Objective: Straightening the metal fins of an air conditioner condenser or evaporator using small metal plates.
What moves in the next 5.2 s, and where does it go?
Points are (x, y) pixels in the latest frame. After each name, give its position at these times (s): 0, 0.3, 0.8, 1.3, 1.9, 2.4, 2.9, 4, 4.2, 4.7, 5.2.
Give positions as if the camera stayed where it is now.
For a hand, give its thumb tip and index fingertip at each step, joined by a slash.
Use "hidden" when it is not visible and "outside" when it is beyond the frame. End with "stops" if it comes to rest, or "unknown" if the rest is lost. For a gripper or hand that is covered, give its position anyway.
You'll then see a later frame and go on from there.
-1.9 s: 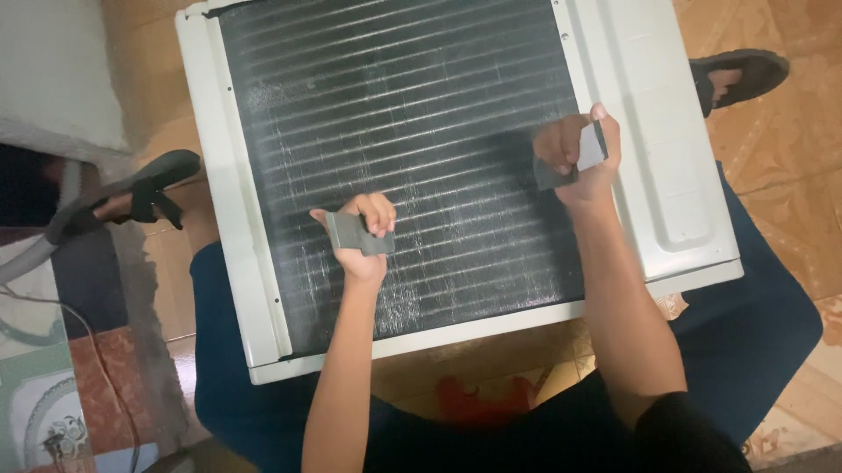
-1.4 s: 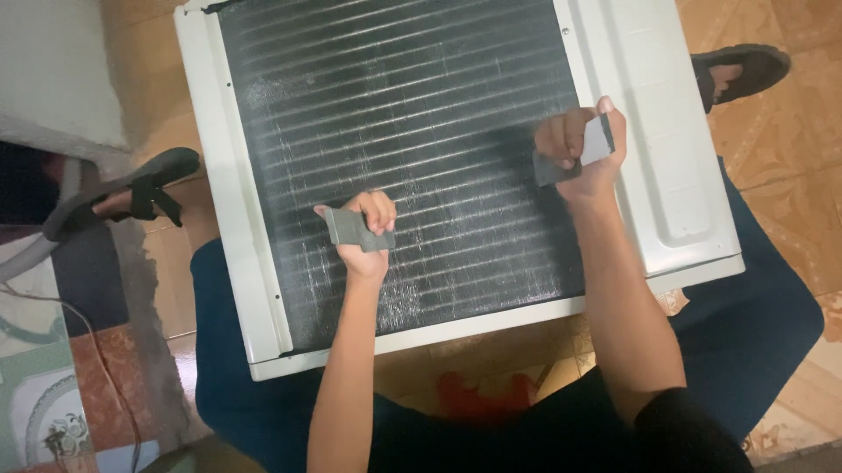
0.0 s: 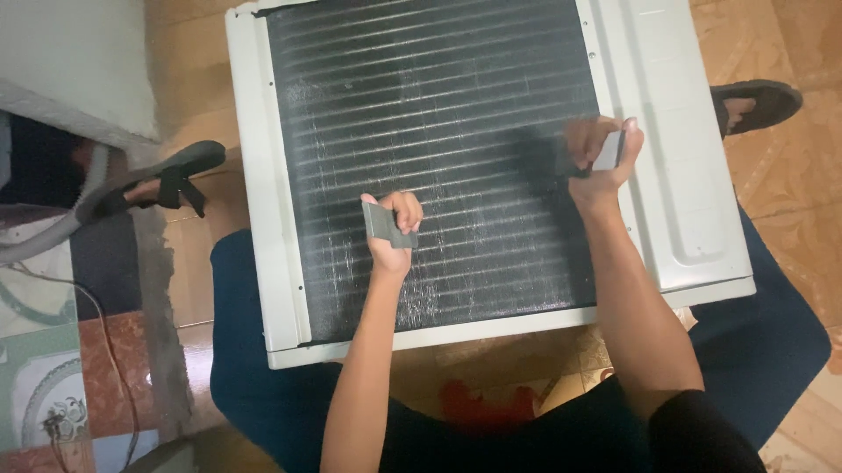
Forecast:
greenish-gray metal plate: (388, 227) (388, 225) (386, 225) (394, 224) (396, 233) (353, 302) (380, 307) (374, 294) (375, 306) (417, 303) (427, 296)
bent gray metal plate: (599, 156) (629, 153) (525, 273) (509, 288) (504, 275) (537, 286) (548, 281) (521, 277) (523, 280) (552, 293) (537, 314)
left hand: (361, 195)/(402, 230) (356, 195)/(401, 229) (344, 201)/(402, 229) (369, 200)/(410, 230) (369, 211)/(415, 226) (306, 357)/(357, 292) (381, 286)/(370, 251) (389, 280)/(398, 265) (380, 281)/(390, 266) (429, 280)/(438, 280) (441, 277)/(446, 273)
right hand: (647, 123)/(596, 162) (698, 123)/(628, 161) (483, 276)/(506, 258) (489, 278)/(487, 276) (487, 275)/(490, 264) (500, 277)/(501, 275) (508, 267)/(514, 258) (487, 273)/(484, 271) (495, 270)/(488, 270) (522, 283)/(537, 255) (577, 277)/(550, 274)

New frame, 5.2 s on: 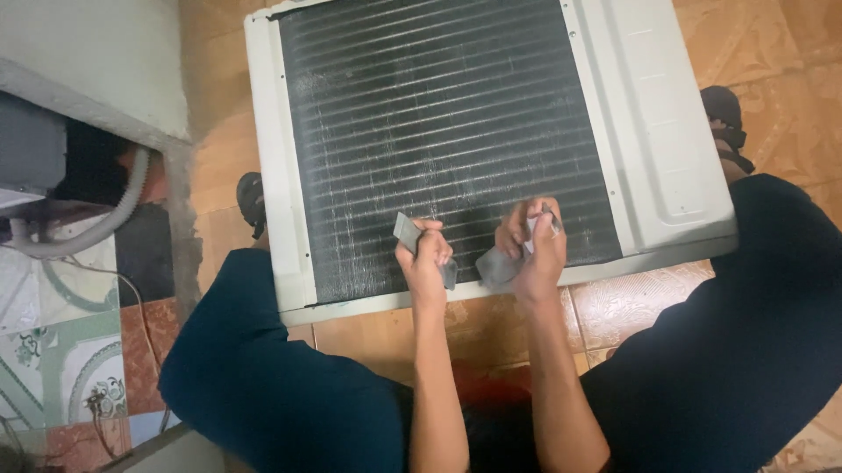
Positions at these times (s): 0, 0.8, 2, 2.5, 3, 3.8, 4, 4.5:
greenish-gray metal plate: (424, 248) (402, 250) stops
bent gray metal plate: (517, 250) (482, 235) (494, 198) (484, 217) (483, 214) (484, 214) (484, 214) (476, 216)
left hand: (436, 230)/(441, 227) (392, 229)/(389, 229) stops
right hand: (550, 210)/(529, 215) (484, 179)/(470, 195) (503, 130)/(497, 151) (489, 151)/(479, 170) (495, 151)/(482, 168) (495, 149)/(484, 169) (495, 150)/(484, 170) (478, 152)/(467, 175)

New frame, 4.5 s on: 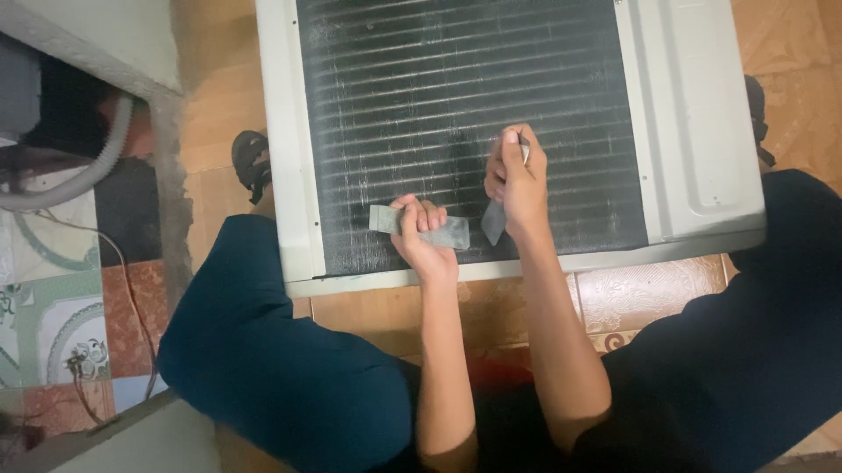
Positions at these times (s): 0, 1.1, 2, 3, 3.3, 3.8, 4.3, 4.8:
greenish-gray metal plate: (420, 227) (420, 226) (418, 225) (422, 227) (426, 229) (429, 229) (428, 231) (444, 246)
bent gray metal plate: (505, 197) (502, 200) (473, 152) (570, 233) (591, 235) (576, 235) (563, 236) (569, 227)
left hand: (410, 201)/(408, 200) (411, 202)/(409, 201) (409, 200)/(407, 198) (412, 201)/(414, 196) (416, 205)/(424, 197) (419, 206)/(426, 197) (419, 206)/(426, 199) (446, 225)/(439, 171)
right hand: (514, 127)/(499, 152) (508, 132)/(492, 156) (460, 101)/(458, 105) (541, 236)/(548, 220) (571, 238)/(574, 219) (558, 232)/(561, 233) (547, 247)/(540, 224) (543, 224)/(554, 245)

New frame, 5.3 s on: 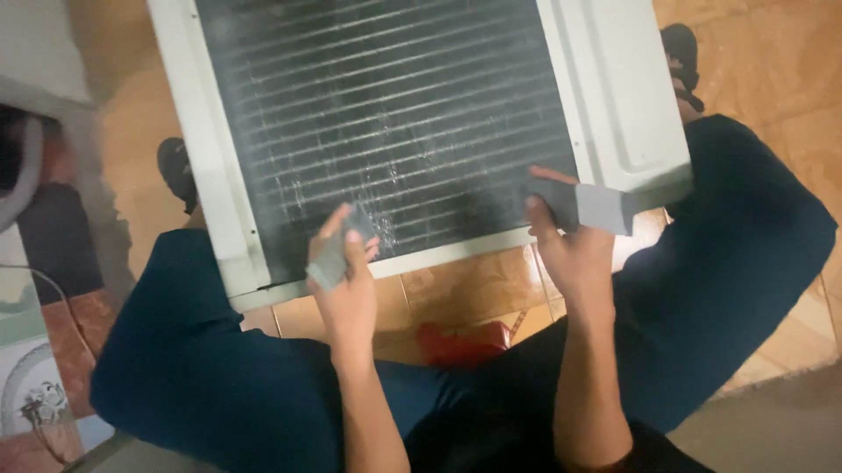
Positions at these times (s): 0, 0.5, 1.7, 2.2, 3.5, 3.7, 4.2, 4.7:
greenish-gray metal plate: (339, 250) (348, 247) (332, 254) (338, 249) (339, 248) (339, 248) (339, 238) (337, 215)
bent gray metal plate: (579, 206) (502, 212) (499, 204) stops
left hand: (350, 233)/(342, 204) (352, 231)/(367, 218) (338, 235)/(348, 220) (343, 232)/(354, 217) (348, 231)/(355, 216) (352, 232)/(356, 218) (349, 221)/(358, 213) (351, 200)/(360, 218)
right hand: (537, 205)/(536, 168) (473, 218)/(483, 230) (485, 221)/(478, 195) stops

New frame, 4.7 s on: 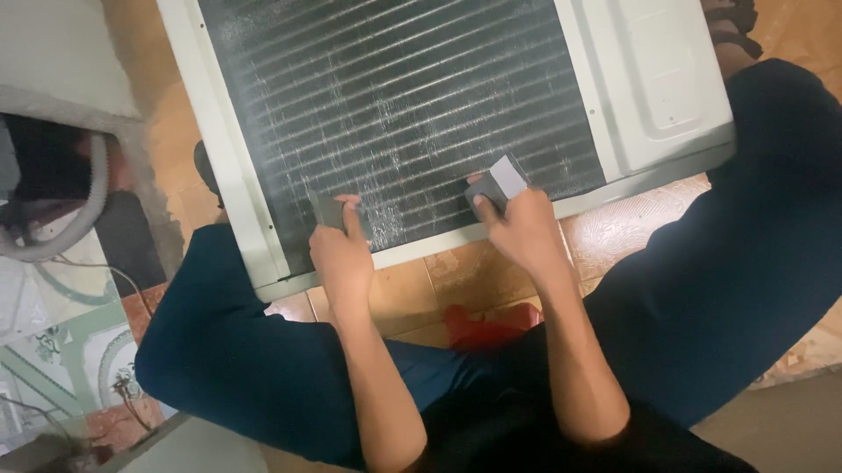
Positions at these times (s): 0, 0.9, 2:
greenish-gray metal plate: (338, 214) (352, 243) (326, 189)
left hand: (350, 199)/(362, 215) (352, 220)/(362, 218) (338, 183)/(355, 188)

